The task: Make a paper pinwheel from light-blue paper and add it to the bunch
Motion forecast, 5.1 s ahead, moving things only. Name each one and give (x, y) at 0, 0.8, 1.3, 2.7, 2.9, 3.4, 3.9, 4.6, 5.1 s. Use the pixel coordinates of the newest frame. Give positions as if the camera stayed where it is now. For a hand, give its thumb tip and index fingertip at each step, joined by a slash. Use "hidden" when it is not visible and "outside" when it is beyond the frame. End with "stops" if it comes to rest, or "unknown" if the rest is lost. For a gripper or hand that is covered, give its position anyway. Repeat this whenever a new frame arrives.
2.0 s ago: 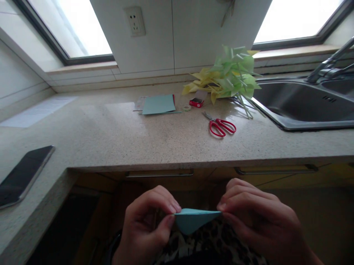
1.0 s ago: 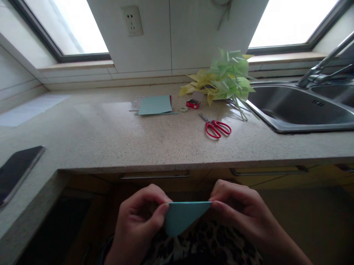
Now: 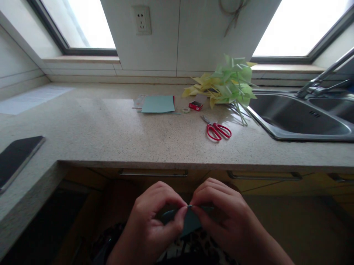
folded light-blue paper triangle: (191, 221) (195, 210) (208, 202) (187, 202) (184, 204) (185, 195) (184, 152) (182, 140) (185, 141)
left hand: (184, 209)/(185, 213) (182, 205)/(185, 208) (172, 196)/(174, 204) (168, 183)/(168, 198) (171, 181)/(174, 179) (176, 175)/(180, 176) (166, 171)/(175, 151) (167, 163)/(174, 151) (159, 161)/(168, 152)
right hand: (195, 210)/(193, 212) (204, 199)/(205, 205) (217, 185)/(216, 190) (200, 185)/(201, 192) (197, 185)/(200, 195) (186, 176)/(188, 187) (182, 138)/(183, 144) (168, 158)/(155, 149) (172, 169)/(162, 149)

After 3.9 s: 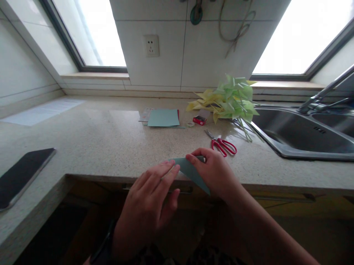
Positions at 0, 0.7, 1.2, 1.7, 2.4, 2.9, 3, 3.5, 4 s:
folded light-blue paper triangle: (190, 170) (187, 157) (190, 158) (188, 169) (186, 165) (179, 162) (179, 168) (190, 155) (185, 166)
left hand: (172, 190)/(181, 170) (173, 181)/(179, 167) (164, 179)/(174, 168) (167, 183)/(172, 167) (164, 178)/(168, 168) (171, 183)/(179, 171) (169, 176)/(178, 161) (177, 177)/(181, 163) (178, 177)/(178, 166)
right hand: (187, 155)/(188, 161) (173, 175)/(161, 166) (178, 187)/(167, 164) (187, 197)/(186, 160) (193, 185)/(192, 163) (184, 186)/(183, 165) (186, 187)/(184, 170) (164, 192)/(170, 161) (181, 185)/(189, 155)

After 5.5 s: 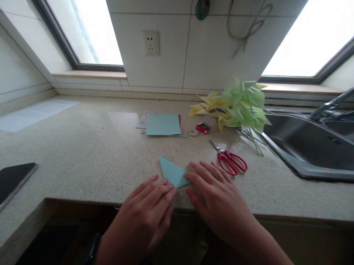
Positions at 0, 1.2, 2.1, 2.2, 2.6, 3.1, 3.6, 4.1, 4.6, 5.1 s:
folded light-blue paper triangle: (175, 174) (172, 171) (172, 172) (172, 172) (172, 172) (174, 171) (175, 173) (178, 173) (181, 212) (186, 188)
left hand: (169, 204)/(181, 192) (164, 207)/(173, 192) (165, 208)/(174, 196) (164, 208)/(174, 194) (170, 208)/(180, 193) (172, 207)/(179, 186) (159, 193)/(164, 180) (152, 192)/(154, 175) (167, 223)/(174, 205) (193, 194)/(203, 180)
right hand: (191, 189)/(185, 177) (176, 212)/(170, 190) (195, 193)/(193, 172) (194, 191)/(196, 169) (195, 198)/(189, 177) (187, 208)/(179, 185) (190, 206)/(178, 186) (188, 207)/(180, 191) (204, 219)/(194, 218) (211, 183)/(207, 173)

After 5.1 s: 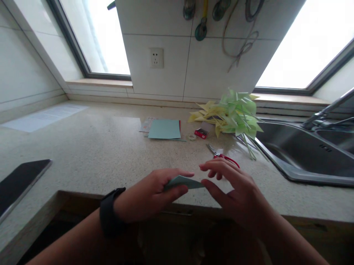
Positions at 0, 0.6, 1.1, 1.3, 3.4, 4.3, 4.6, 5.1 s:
folded light-blue paper triangle: (183, 183) (173, 149) (167, 149) (165, 146) (170, 145) (172, 150) (171, 155) (173, 156)
red-handled scissors: (221, 158) (223, 160) (220, 149) (211, 133) hidden (209, 150) stops
left hand: (189, 187)/(197, 177) (169, 139)/(174, 134) (164, 136)/(169, 139) (162, 134)/(168, 139) (168, 140)/(169, 134) (173, 151)/(177, 151) (171, 155)/(177, 158) (173, 156)/(180, 162)
right hand: (204, 179)/(201, 170) (223, 164)/(225, 160) (217, 151)/(213, 149) (211, 138)/(204, 135) unknown

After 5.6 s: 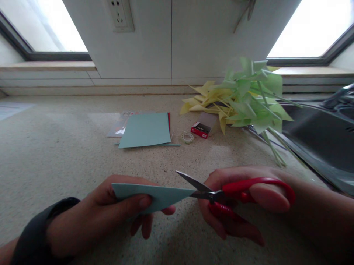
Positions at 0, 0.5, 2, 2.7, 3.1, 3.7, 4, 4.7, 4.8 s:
folded light-blue paper triangle: (153, 196) (153, 196) (152, 194) (153, 195) (153, 195) (153, 198) (158, 206) (165, 219) (166, 218)
red-handled scissors: (226, 196) (225, 194) (225, 192) (225, 191) (225, 191) (224, 192) (224, 201) (226, 212) (225, 211)
left hand: (151, 199)/(169, 210) (151, 196)/(170, 209) (151, 198)/(169, 210) (151, 198)/(169, 207) (152, 199)/(170, 209) (153, 202)/(172, 211) (160, 210)/(176, 218) (164, 223)/(173, 241) (164, 225)/(174, 243)
right hand: (263, 196)/(216, 232) (262, 191)/(215, 221) (250, 214)/(226, 223) (244, 221)/(227, 225) (240, 222)/(227, 224) (253, 226)/(227, 228) (238, 247)/(222, 238) (222, 254)/(206, 223) (232, 264)/(206, 222)

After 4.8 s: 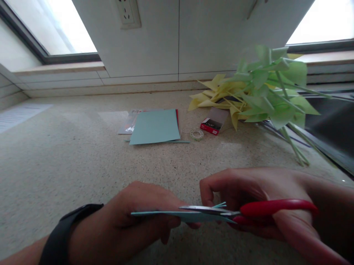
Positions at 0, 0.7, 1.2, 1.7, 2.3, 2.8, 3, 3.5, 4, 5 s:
folded light-blue paper triangle: (180, 215) (181, 211) (181, 210) (182, 213) (176, 225) (173, 227) (172, 226) (167, 224) (165, 219) (167, 222)
red-handled scissors: (244, 211) (238, 206) (236, 204) (235, 206) (237, 223) (235, 222) (235, 220) (234, 219) (235, 219) (236, 220)
left hand: (180, 222)/(190, 240) (178, 216)/(193, 231) (176, 214)/(190, 226) (177, 218)/(196, 225) (184, 231)/(216, 229) (183, 233)/(209, 227) (182, 233)/(208, 227) (181, 231)/(206, 229) (182, 228)/(208, 208) (186, 232)/(211, 220)
right hand: outside/(222, 221) (254, 254)/(224, 210) (257, 237)/(218, 202) (277, 252)/(217, 200) unknown

